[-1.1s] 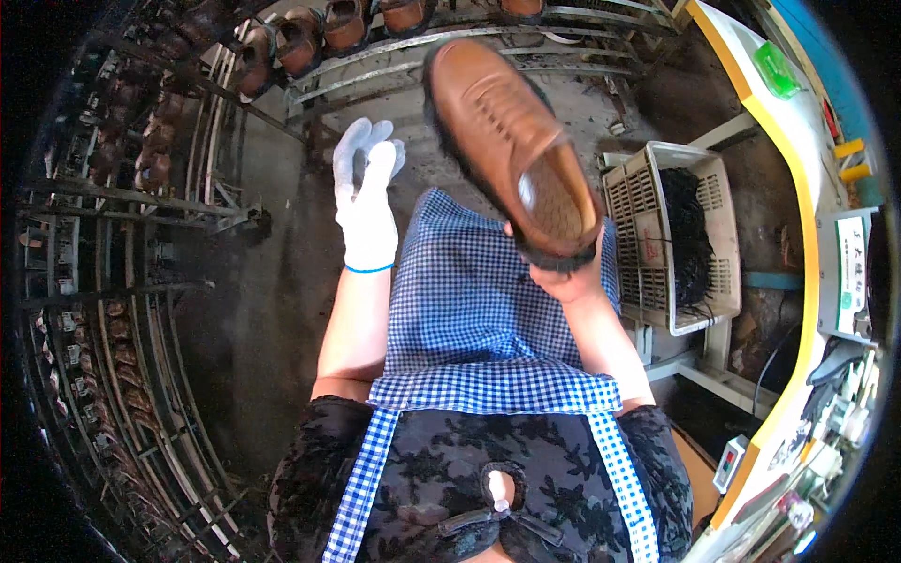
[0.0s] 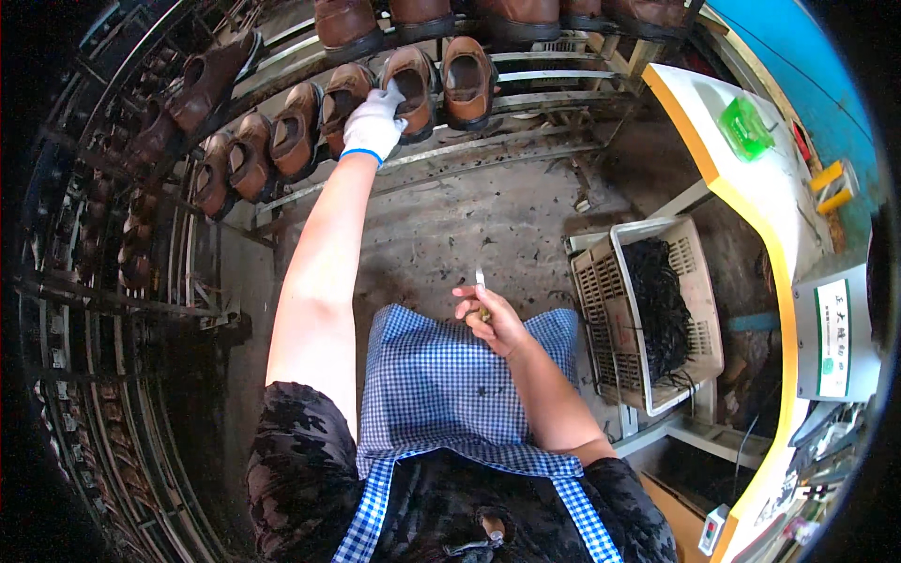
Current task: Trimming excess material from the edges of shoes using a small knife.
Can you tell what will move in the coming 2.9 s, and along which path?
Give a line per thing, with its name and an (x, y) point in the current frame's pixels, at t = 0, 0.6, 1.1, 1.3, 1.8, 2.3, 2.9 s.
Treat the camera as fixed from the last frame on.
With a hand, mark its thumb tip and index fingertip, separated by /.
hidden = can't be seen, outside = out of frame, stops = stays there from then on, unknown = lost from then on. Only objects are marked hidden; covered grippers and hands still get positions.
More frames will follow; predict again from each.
brown leather shoe: (467, 82) (479, 137) (472, 310) (481, 330) (417, 436) (389, 373) (410, 455)
small trimming knife: (481, 296) (512, 291) (514, 312) (515, 321) (517, 349) (522, 403) (470, 422)
left hand: (401, 121)/(398, 92) (509, 189)/(502, 179) (475, 446)/(474, 425) (396, 344)/(351, 292) (424, 415)/(387, 361) (301, 319)/(291, 281) (423, 441)/(406, 371)
right hand: (477, 286)/(454, 294) (530, 261)/(498, 256) (539, 297)/(479, 298) (510, 312)/(464, 316) (519, 350)/(507, 340) (516, 403)/(518, 352) (514, 438)/(477, 435)

